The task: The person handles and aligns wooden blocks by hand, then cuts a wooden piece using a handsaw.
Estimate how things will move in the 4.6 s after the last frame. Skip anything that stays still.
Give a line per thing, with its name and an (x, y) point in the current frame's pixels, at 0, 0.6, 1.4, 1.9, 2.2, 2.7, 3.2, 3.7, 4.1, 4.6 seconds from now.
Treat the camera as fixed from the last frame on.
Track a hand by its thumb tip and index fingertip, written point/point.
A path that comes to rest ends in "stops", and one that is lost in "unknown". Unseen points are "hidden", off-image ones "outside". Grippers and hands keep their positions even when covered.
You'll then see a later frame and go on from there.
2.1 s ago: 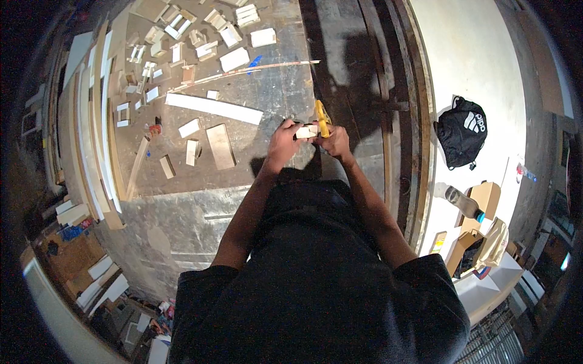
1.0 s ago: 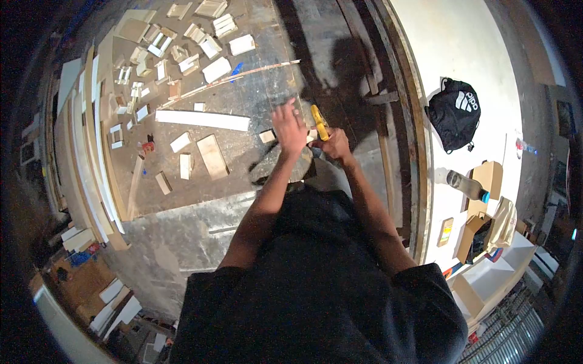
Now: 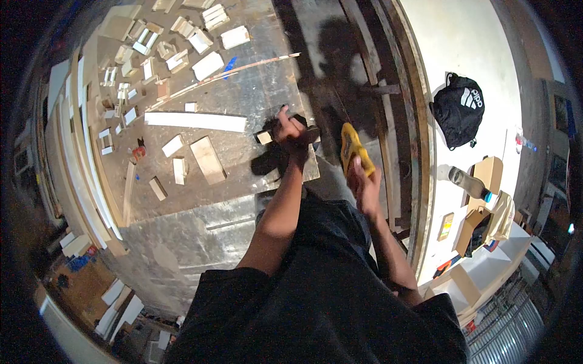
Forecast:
yellow-handled handsaw: (352, 147) (331, 158) (328, 142) (321, 135) (327, 142) (331, 168) (331, 166) (337, 174) (329, 161) (336, 176)
longer rectangular wooden piece: (310, 134) (302, 118) (303, 117) (301, 114) (304, 117) (310, 127) (309, 126) (310, 128) hidden hidden
right hand: (355, 157)/(349, 166) (334, 189)/(337, 198) (330, 171)/(332, 179) (319, 159)/(321, 162) (330, 170)/(331, 177) (326, 203)/(333, 200) (329, 201)/(332, 205) (333, 215)/(335, 211) (335, 191)/(335, 192) (333, 210)/(341, 205)

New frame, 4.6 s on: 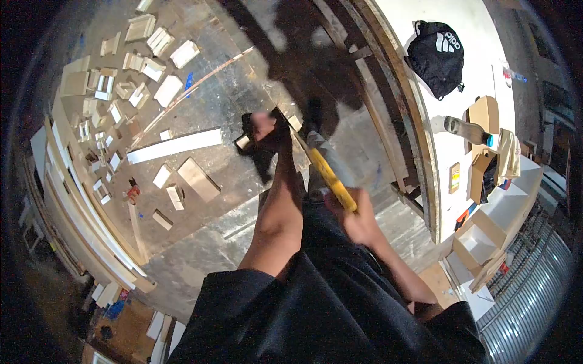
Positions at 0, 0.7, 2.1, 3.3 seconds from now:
right hand: (325, 201)/(333, 192) (340, 206)/(345, 199) (324, 198)/(334, 213) (312, 202)/(326, 192)

